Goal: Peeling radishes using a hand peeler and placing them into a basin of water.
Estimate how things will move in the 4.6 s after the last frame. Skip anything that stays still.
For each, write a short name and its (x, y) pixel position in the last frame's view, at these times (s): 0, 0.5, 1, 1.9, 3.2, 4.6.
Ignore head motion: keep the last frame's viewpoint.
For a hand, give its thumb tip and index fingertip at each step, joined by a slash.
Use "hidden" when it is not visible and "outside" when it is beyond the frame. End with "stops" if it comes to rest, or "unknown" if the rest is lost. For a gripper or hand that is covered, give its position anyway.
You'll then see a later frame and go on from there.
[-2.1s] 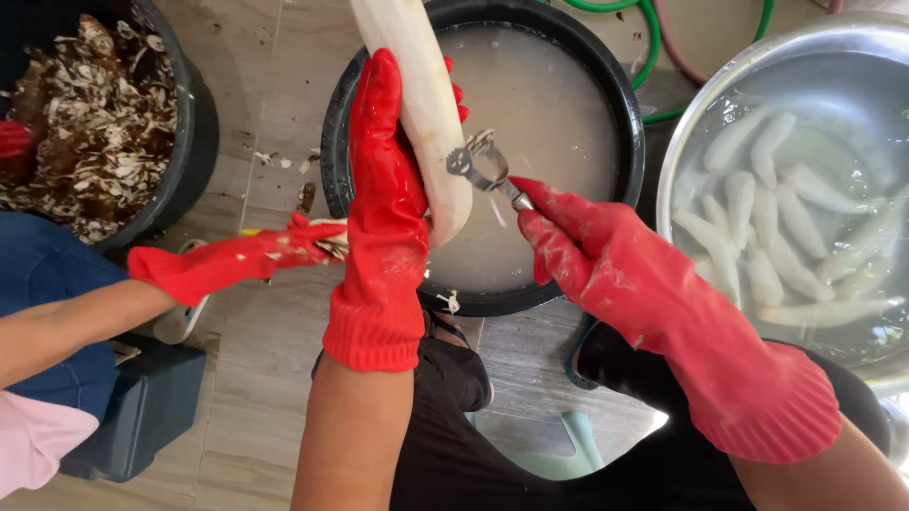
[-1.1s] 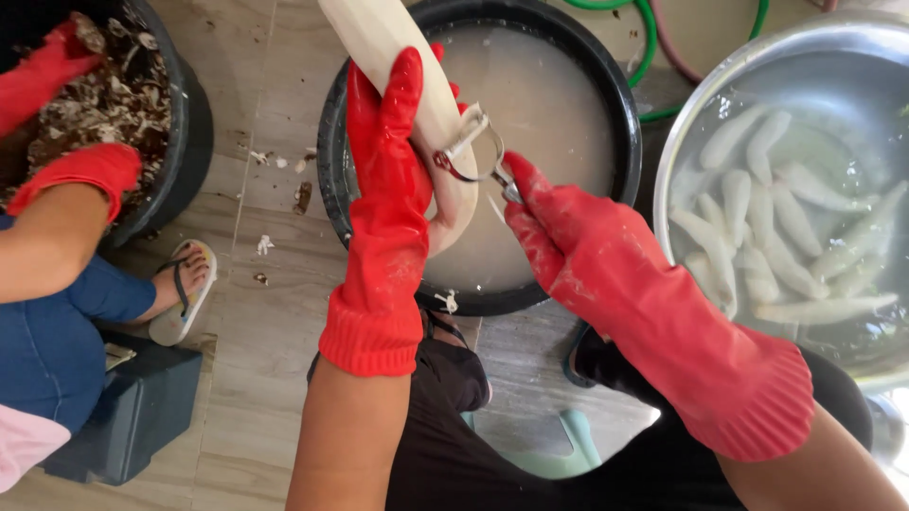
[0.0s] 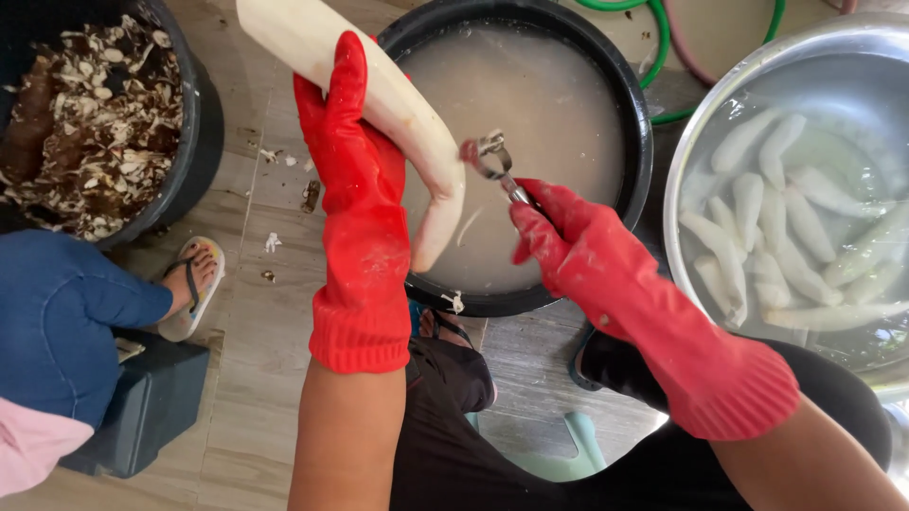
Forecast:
metal hand peeler: (500, 170) (500, 154) (503, 127) (495, 212) (496, 184) (493, 192)
long white radish with bent tail: (398, 108) (444, 118) (461, 132) (405, 131) (424, 127) (419, 131)
left hand: (348, 54)/(331, 32) (399, 62)/(414, 46) (419, 65)/(428, 42) (332, 58)/(410, 63) (410, 50)/(346, 1) (420, 55)/(350, 0)
right hand: (513, 211)/(502, 186) (496, 210)/(474, 228) (534, 191)/(528, 139) (537, 234)/(519, 200) (530, 231)/(517, 183) (532, 239)/(516, 190)

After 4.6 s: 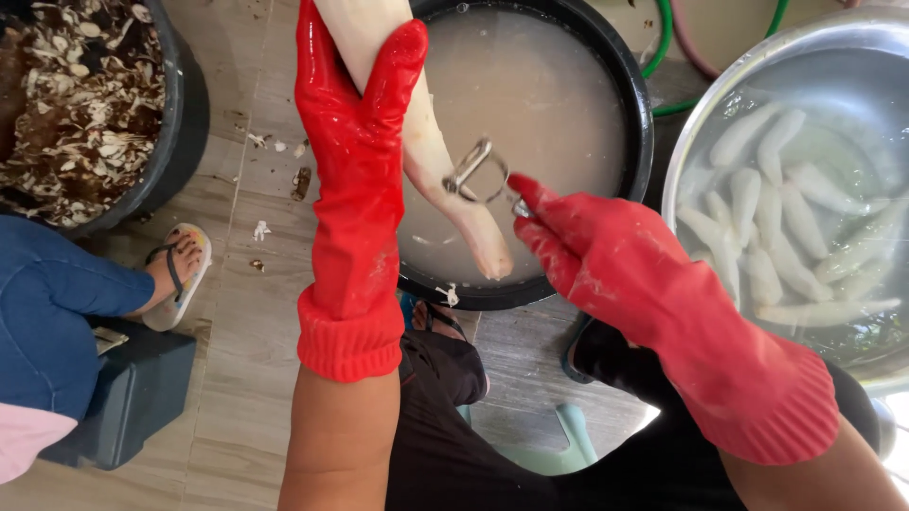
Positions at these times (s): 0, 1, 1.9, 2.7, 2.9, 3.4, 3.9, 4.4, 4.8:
metal hand peeler: (491, 186) (490, 188) (536, 104) (549, 105) (530, 127) (526, 141) (521, 152) (511, 180) (508, 223)
long white radish with bent tail: (416, 121) (403, 125) (473, 153) (482, 162) (475, 148) (456, 135) (446, 121) (434, 116) (420, 118)
left hand: (419, 37)/outside (372, 36)/outside (440, 61)/(470, 61) (473, 76)/(477, 49) (463, 66)/(465, 33) (443, 53)/(432, 14) (449, 55)/(412, 8) (446, 55)/outside (436, 55)/outside
right hand: (531, 236)/(516, 184) (541, 240)/(514, 187) (569, 173)/(560, 117) (586, 166)/(567, 119) (567, 189)/(552, 139) (559, 194)/(548, 154) (557, 205)/(546, 161) (549, 235)/(539, 187) (553, 250)/(542, 206)

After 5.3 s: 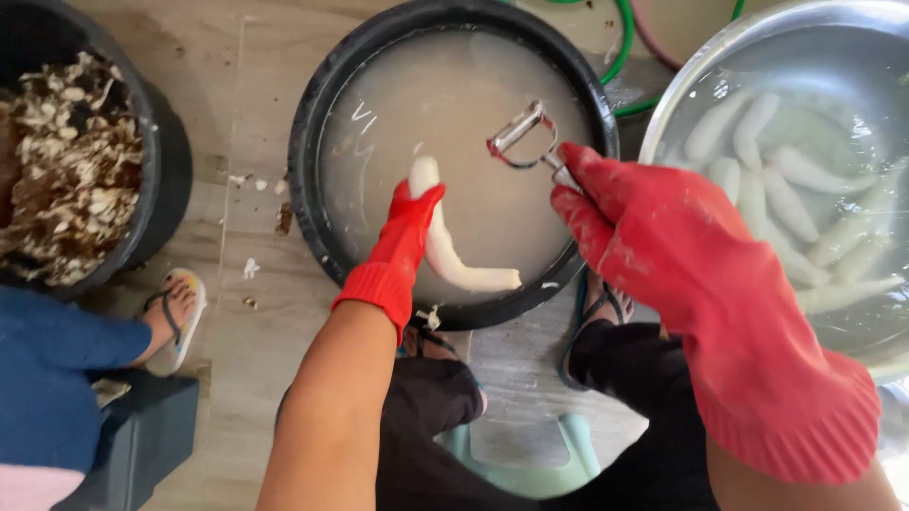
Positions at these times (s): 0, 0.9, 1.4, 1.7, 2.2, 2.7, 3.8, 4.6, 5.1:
metal hand peeler: (537, 146) (630, 72) (587, 112) (547, 114) (523, 152) (498, 181) (552, 108) (536, 116) (497, 133)
long white radish with bent tail: (439, 241) (457, 137) (446, 163) (462, 151) (431, 118) (436, 117) (421, 119) (436, 127) (442, 148)
left hand: (440, 187)/(408, 178) (480, 190)/(471, 157) (456, 205)/(456, 142) (451, 182)/(454, 134) (428, 165)/(413, 119) (421, 160)/(422, 116) (430, 181)/(418, 109) (456, 195)/(442, 117) (476, 205)/(477, 147)
right hand: (574, 191)/(576, 155) (654, 136)/(646, 100) (623, 161)/(595, 144) (581, 155)/(579, 131) (570, 183)/(552, 168) (549, 204)/(530, 179) (578, 155)/(568, 131) (566, 176)/(559, 144) (535, 192)/(525, 148)

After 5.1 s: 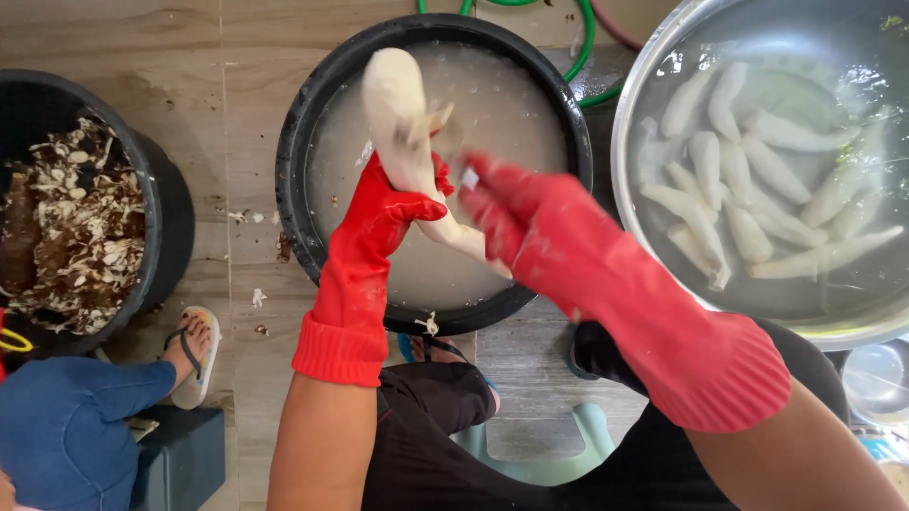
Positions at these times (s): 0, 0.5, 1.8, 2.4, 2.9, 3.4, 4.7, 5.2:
metal hand peeler: (436, 142) (521, 45) (606, 33) (522, 97) (488, 120) (491, 126) (478, 117) (429, 135)
long white radish with bent tail: (412, 159) (440, 190) (647, 148) stops
shorter curved white radish: hidden hidden hidden hidden hidden hidden (440, 231) (395, 206)
left hand: (440, 210)/(435, 154) (449, 196)/(438, 183) (550, 185)/(536, 161) (405, 249)/(371, 237) (418, 212)/(409, 193) (495, 193)/(488, 184) (450, 224)/(440, 215) (426, 256)/(419, 200)
right hand: (476, 192)/(469, 151) (547, 122)/(541, 74) (633, 61)/(597, 133) (551, 158)/(550, 105) (515, 176)/(522, 126) (517, 183)/(524, 135) (509, 164)/(510, 123) (457, 190)/(458, 146)

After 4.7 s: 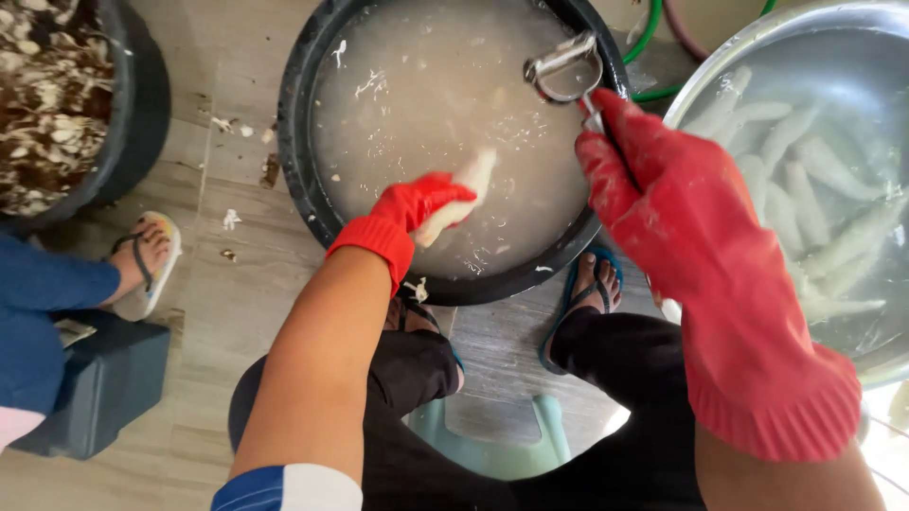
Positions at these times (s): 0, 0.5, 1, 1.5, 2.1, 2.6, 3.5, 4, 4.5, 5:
metal hand peeler: (572, 81) (535, 85) (505, 107) (510, 91) (542, 61) (553, 58) (559, 58) (514, 80) (466, 137) (477, 150)
shorter curved white radish: (456, 199) (453, 160) (446, 132) (417, 94) (480, 110) (477, 116) (486, 118) (446, 84) (428, 81) (424, 80)
left hand: (472, 194)/(458, 182) (476, 226)/(477, 160) (462, 213)/(454, 99) (455, 205)/(408, 60) (503, 206)/(473, 94) (460, 201)/(454, 84) (444, 198)/(477, 108) (453, 177)/(432, 83) (455, 161)/(407, 62) (456, 166)/(428, 69)
right hand: (596, 145)/(603, 98) (558, 160)/(552, 109) (537, 176)/(544, 133) (532, 161)/(538, 120) (563, 142)/(562, 92) (572, 140)/(574, 82) (588, 136)/(575, 88) (525, 155)/(532, 114) (490, 188)/(490, 167) (510, 208)/(508, 180)

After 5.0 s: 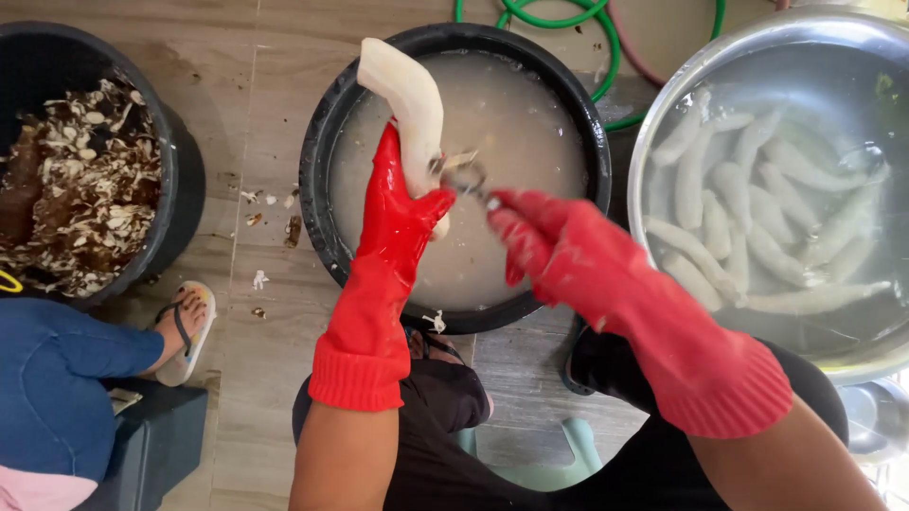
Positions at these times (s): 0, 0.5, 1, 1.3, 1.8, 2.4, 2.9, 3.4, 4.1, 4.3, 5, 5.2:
metal hand peeler: (467, 179) (464, 168) (464, 177) (453, 192) (473, 138) (459, 152) (466, 189) (510, 123) (485, 167) (495, 130) (501, 116) (485, 142)
shorter curved white radish: (418, 131) (435, 142) (429, 149) (424, 142) (422, 142) (420, 141) (422, 142) (462, 155) (430, 141) (451, 154) (441, 167) (435, 170)
left hand: (453, 197)/(420, 122) (467, 197)/(436, 128) (465, 208)/(430, 132) (454, 212)/(425, 127) (448, 201)/(424, 131) (452, 206)/(433, 131) (454, 211)/(429, 137) (449, 206)/(455, 151) (425, 195)/(426, 139) (431, 194)/(437, 153) (463, 219)/(455, 169) (459, 218)/(450, 163)
right hand: (501, 221)/(497, 201) (490, 219)/(495, 194) (494, 222)/(490, 193) (479, 234)/(480, 212) (496, 197)/(493, 167) (484, 209)/(480, 174) (499, 226)/(494, 207) (543, 177)/(535, 151) (518, 213)/(514, 182) (528, 171)/(522, 147) (524, 184)/(518, 157) (522, 190)/(511, 170)

